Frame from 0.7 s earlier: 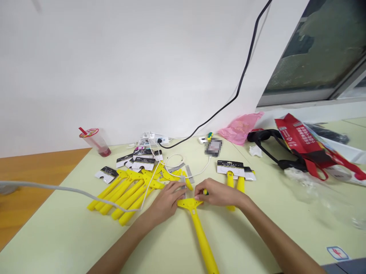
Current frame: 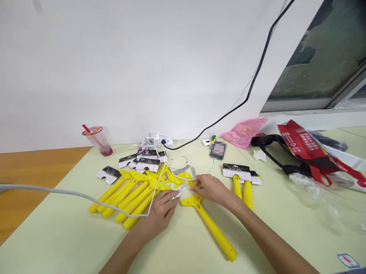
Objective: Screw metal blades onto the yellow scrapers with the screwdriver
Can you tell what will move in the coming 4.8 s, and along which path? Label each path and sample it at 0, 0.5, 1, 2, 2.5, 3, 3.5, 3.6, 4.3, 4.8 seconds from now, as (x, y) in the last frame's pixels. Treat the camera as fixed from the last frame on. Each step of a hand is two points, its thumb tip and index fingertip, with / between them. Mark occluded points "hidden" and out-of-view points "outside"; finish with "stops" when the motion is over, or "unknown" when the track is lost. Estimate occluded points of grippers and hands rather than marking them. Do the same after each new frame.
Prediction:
yellow scraper handle: (209, 223) (209, 223) (209, 223) (208, 218) (200, 222) (199, 221) (202, 210) (203, 211) (215, 198) (211, 179)
yellow scraper cover plate: (190, 182) (190, 180) (200, 158) (179, 182) (183, 193) (186, 195) (187, 194) (188, 194) (208, 177) (200, 159)
green and yellow screwdriver: hidden hidden (230, 187) (212, 212) (204, 210) (211, 230) (217, 237) (219, 240) (213, 216) (209, 196)
left hand: (173, 204)/(184, 199) (175, 205)/(183, 201) (177, 200)/(182, 196) (183, 187)/(180, 189) (182, 189)/(185, 194) (185, 191)/(187, 193) (184, 193)/(189, 189) (184, 194)/(189, 188) (180, 192)/(179, 191) (178, 198)/(175, 196)
right hand: (191, 187)/(198, 188) (197, 183)/(196, 187) (203, 165)/(208, 171) (199, 216)/(205, 212) (183, 218)/(187, 212) (182, 201)/(181, 202) (185, 198)/(188, 209) (185, 198)/(187, 209) (207, 177)/(212, 193) (200, 156)/(198, 161)

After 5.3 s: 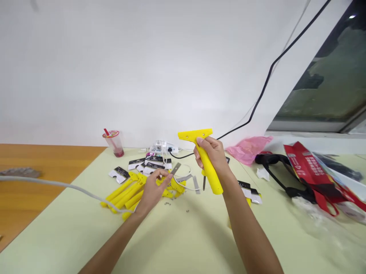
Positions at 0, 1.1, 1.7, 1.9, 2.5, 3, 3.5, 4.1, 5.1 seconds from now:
yellow scraper cover plate: (196, 135) (191, 143) (191, 144) (191, 144) (189, 146) stops
metal blade: (173, 172) (183, 131) (189, 134) (189, 135) stops
green and yellow screwdriver: (204, 174) (205, 151) (206, 152) (206, 152) (205, 154) (205, 153) (204, 153) (204, 154) hidden
left hand: (172, 173)/(169, 178) (180, 135)/(178, 139) (186, 140)/(182, 143) (186, 141)/(182, 144) (187, 142)/(186, 144) (186, 142)/(185, 145) (187, 141)/(186, 145) (187, 144)/(187, 149) (186, 142)/(187, 140)
right hand: (195, 136)/(200, 150) (190, 146)/(197, 158) (189, 149)/(196, 160) (188, 150)/(196, 160) (187, 152)/(194, 162) (187, 151)/(194, 162) (187, 150)/(194, 162) stops

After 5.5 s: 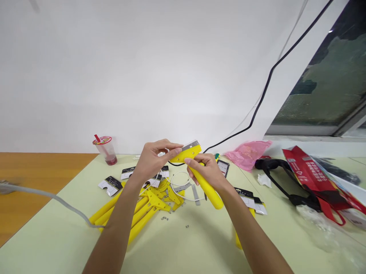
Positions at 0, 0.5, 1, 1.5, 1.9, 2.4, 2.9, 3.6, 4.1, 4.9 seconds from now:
green and yellow screwdriver: hidden (200, 167) (201, 167) (204, 192) (205, 194) (205, 194) (205, 195) (206, 195) (208, 195) (210, 195)
left hand: (183, 149)/(184, 148) (180, 153)/(182, 153) (179, 154)/(182, 155) (179, 153)/(180, 148) (180, 154)/(180, 152) (178, 148)/(179, 151) (180, 153)/(183, 153) (177, 155)/(183, 154) (177, 152)/(182, 151) (181, 153)/(186, 153)
right hand: (182, 162)/(191, 175) (180, 165)/(190, 179) (182, 164)/(190, 179) (189, 156)/(194, 173) (186, 157)/(193, 176) (184, 160)/(193, 177) (183, 162)/(192, 180) (183, 164)/(190, 178) (184, 164)/(194, 179) (186, 163)/(194, 179)

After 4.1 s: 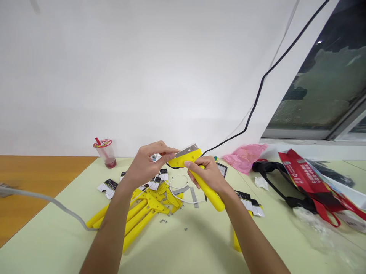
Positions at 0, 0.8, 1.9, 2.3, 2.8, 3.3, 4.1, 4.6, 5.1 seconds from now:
yellow scraper handle: (202, 181) (204, 182) (218, 194) (217, 230) (211, 230) (208, 227) (204, 234) (205, 237) (207, 240)
yellow scraper cover plate: (185, 158) (187, 158) (205, 161) (199, 203) (202, 204) (201, 201) (198, 205) (199, 207) (199, 208)
metal blade: (186, 151) (188, 151) (204, 154) (199, 199) (201, 198) (201, 196) (200, 199) (200, 202) (199, 203)
green and yellow screwdriver: (205, 195) (207, 195) (212, 206) (219, 254) (215, 230) (213, 227) (211, 240) stops
left hand: (176, 154)/(181, 153) (180, 155)/(185, 154) (181, 160)/(187, 155) (177, 210)/(177, 211) (182, 209)/(182, 207) (184, 209)/(182, 207) (195, 201)/(192, 200) (192, 208)/(190, 210) (193, 212)/(192, 202)
right hand: (182, 165)/(192, 180) (185, 164)/(192, 180) (204, 162)/(207, 178) (199, 202)/(197, 209) (199, 204)/(200, 216) (199, 201)/(198, 209) (195, 207)/(194, 213) (193, 209)/(197, 219) (194, 210)/(193, 218)

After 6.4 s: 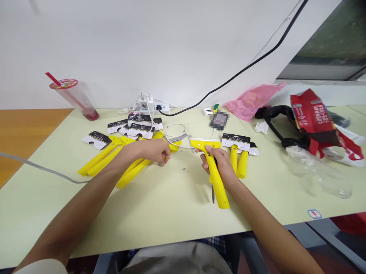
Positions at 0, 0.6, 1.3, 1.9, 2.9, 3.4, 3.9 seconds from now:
yellow scraper handle: (214, 171) (212, 174) (210, 175) (206, 176) (202, 186) (208, 168) (211, 160)
yellow scraper cover plate: (205, 145) (202, 148) (200, 149) (195, 151) (187, 162) (213, 143) (221, 138)
metal blade: (205, 139) (202, 142) (200, 144) (194, 147) (207, 140) (213, 137) (223, 131)
green and yellow screwdriver: (212, 187) (213, 195) (212, 197) hidden hidden (215, 175) (219, 175)
left hand: (162, 164)/(163, 165) (164, 163)/(166, 163) (170, 164)/(170, 163) (190, 137)/(183, 139) (197, 157)/(195, 153) (210, 164)/(212, 146) (217, 173)/(224, 143)
right hand: (204, 145)/(197, 152) (200, 148)/(195, 156) (197, 150)/(199, 161) (193, 152)/(193, 163) (183, 166)/(182, 171) (208, 142)/(201, 156) (218, 139)/(206, 148)

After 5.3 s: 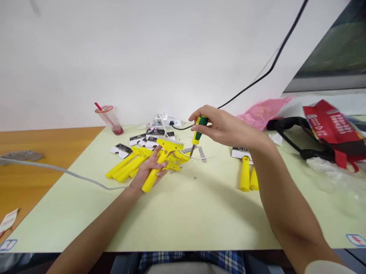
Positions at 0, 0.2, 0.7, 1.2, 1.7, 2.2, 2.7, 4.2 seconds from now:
yellow scraper handle: (157, 165) (159, 166) (159, 168) (161, 169) (166, 172) (170, 180) stops
yellow scraper cover plate: (169, 146) (170, 147) (171, 150) (174, 152) (179, 155) (186, 162) stops
metal blade: (171, 141) (171, 142) (172, 145) (175, 146) (180, 151) (188, 159) stops
green and yellow screwdriver: (198, 132) (198, 146) (192, 153) (193, 154) (201, 139) (193, 134) (190, 136) (186, 139)
small metal screw: (195, 178) (195, 178) (195, 178) (195, 177) (192, 164) (181, 157) stops
left hand: (163, 167)/(164, 144) (163, 167)/(163, 146) (166, 169)/(166, 149) (168, 171)/(168, 150) (171, 174)/(172, 156) (176, 180)/(178, 163) stops
right hand: (192, 128)/(191, 123) (189, 148)/(193, 143) (188, 157)/(189, 153) (189, 158)/(190, 155) (196, 143)/(197, 138) (190, 138)/(191, 132) (187, 140)/(188, 134) (177, 144)/(179, 140)

